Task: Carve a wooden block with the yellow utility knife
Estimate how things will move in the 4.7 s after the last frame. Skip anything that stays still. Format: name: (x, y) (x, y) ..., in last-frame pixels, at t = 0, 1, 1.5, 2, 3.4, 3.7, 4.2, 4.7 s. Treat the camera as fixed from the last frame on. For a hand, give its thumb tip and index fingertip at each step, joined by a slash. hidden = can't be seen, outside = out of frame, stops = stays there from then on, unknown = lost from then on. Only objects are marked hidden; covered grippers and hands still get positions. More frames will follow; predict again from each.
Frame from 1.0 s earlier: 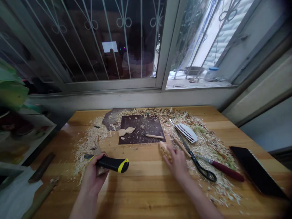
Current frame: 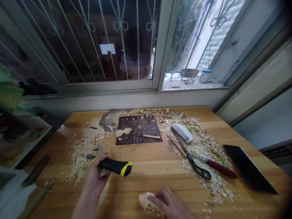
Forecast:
yellow and black utility knife: (112, 165) (126, 170) (140, 162) (142, 164) (143, 164) (147, 159) (146, 161) (142, 168)
crumpled orange patterned cloth: (149, 203) (171, 147) stops
narrow notched wooden piece: (103, 165) (119, 154) (119, 164) (121, 163) (126, 160) (122, 171) (120, 171) (124, 161)
left hand: (107, 156)/(106, 153) (128, 160)/(125, 154) (114, 153)/(128, 158) (124, 165)/(128, 157) (137, 164)/(130, 165) (123, 165)/(130, 169) (112, 154)/(127, 167) (131, 165)/(129, 162)
right hand: (163, 209)/(152, 194) (128, 186)/(127, 164) (138, 169)/(136, 161) (138, 173)/(140, 168) (142, 168)/(140, 167) (140, 161)/(141, 163) (141, 164)/(143, 168) (140, 173)/(139, 173)

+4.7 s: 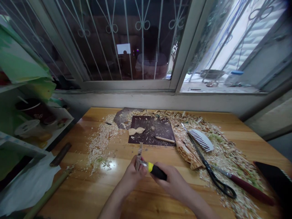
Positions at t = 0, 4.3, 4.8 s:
yellow and black utility knife: (156, 171) (168, 184) (168, 184)
narrow notched wooden piece: (139, 161) (136, 173) (136, 173)
right hand: (154, 176)/(153, 176) (173, 189)/(167, 177) (172, 188)/(167, 177)

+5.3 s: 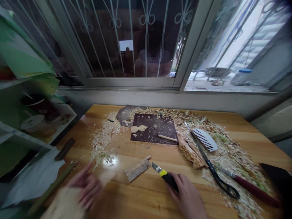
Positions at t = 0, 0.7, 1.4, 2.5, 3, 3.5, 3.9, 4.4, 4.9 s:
yellow and black utility knife: (168, 179) (171, 172) (193, 186) (193, 186) (173, 166) (171, 173) (175, 168) (176, 167) (175, 171)
wide pale wooden block: hidden (144, 166) (154, 161) (154, 160) (146, 153) stops
right hand: (171, 185)/(169, 175) (168, 175)/(169, 165) (163, 157)/(158, 153) (167, 156)/(164, 151) (175, 171)/(174, 166) (168, 177)/(167, 168) (171, 172)/(171, 166) (172, 171)/(174, 164) (171, 174)/(171, 172)

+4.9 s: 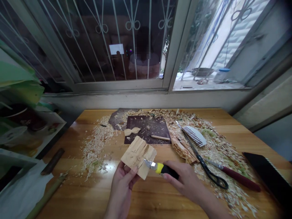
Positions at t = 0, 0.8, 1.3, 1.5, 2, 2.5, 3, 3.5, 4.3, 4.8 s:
yellow and black utility knife: (166, 170) (167, 179) (167, 170) (171, 158) (172, 161) (171, 160) (172, 166) (171, 167) (171, 169) (165, 166)
narrow notched wooden piece: hidden hidden hidden hidden hidden hidden (139, 169) (137, 169) (116, 144) (112, 150)
wide pale wooden block: (139, 157) (143, 157) (141, 158) (141, 157) (146, 156) (159, 157) (165, 149) (166, 148) (166, 150) (153, 154)
left hand: (137, 165)/(130, 152) (143, 166)/(142, 162) (143, 169)/(143, 162) (143, 169)/(142, 159) (145, 165)/(139, 155) (145, 164)/(143, 158) (136, 166)/(137, 168) (136, 175)/(134, 166) (116, 149)/(112, 145) (146, 166)/(141, 158)
right hand: (163, 174)/(164, 172) (161, 187)/(166, 182) (162, 175)/(164, 170) (166, 163)/(167, 161) (166, 154)/(163, 153) (165, 154)/(167, 160) (170, 153)/(166, 154) (171, 153)/(169, 154) (170, 156)/(168, 155) (159, 155)/(161, 159)

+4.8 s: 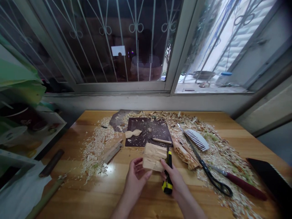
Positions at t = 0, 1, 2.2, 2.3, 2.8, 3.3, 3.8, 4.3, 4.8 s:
yellow and black utility knife: (168, 172) (166, 176) (165, 178) (165, 178) (167, 176) (167, 175) (165, 175) (169, 174) (167, 173)
wide pale wooden block: (155, 158) (150, 169) (148, 168) (147, 167) (140, 166) (139, 165) (138, 164) (142, 168) (149, 186)
left hand: (148, 170)/(142, 162) (149, 165)/(147, 161) (146, 171)/(141, 157) (143, 171)/(139, 158) (140, 170)/(137, 161) (139, 170)/(137, 160) (137, 169)/(136, 160) (139, 174)/(140, 162) (140, 166)/(139, 163)
right hand: (161, 160)/(163, 163) (158, 167)/(157, 168) (158, 168)/(157, 169) (158, 168)/(157, 167) (162, 166)/(159, 165) (162, 166)/(159, 165) (159, 166)/(157, 166) (161, 168)/(159, 161) (156, 178)/(155, 169)

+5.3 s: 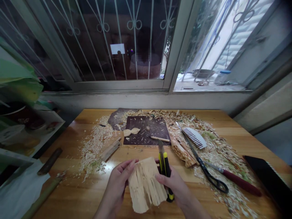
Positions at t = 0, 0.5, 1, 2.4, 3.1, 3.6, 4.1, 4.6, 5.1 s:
yellow and black utility knife: (166, 172) (166, 173) (167, 172) (163, 137) (161, 143) (160, 143) (160, 144) (162, 143) (167, 144)
wide pale wooden block: (146, 184) (147, 180) (148, 179) (141, 140) (140, 132) (140, 132) (139, 131) (142, 133) (145, 134)
left hand: (136, 162)/(138, 161) (137, 161)/(138, 159) (139, 161)/(139, 159) (135, 136)/(135, 134) (138, 135)/(136, 130) (140, 136)/(135, 129) (140, 136)/(134, 129) (141, 137)/(138, 130) (144, 139)/(142, 132)
right hand: (157, 175)/(153, 163) (157, 174)/(153, 162) (158, 173)/(155, 163) (156, 138)/(156, 136) (162, 146)/(157, 139) (163, 146)/(157, 136) (164, 148)/(155, 137) (168, 146)/(159, 137) (172, 146)/(161, 137)

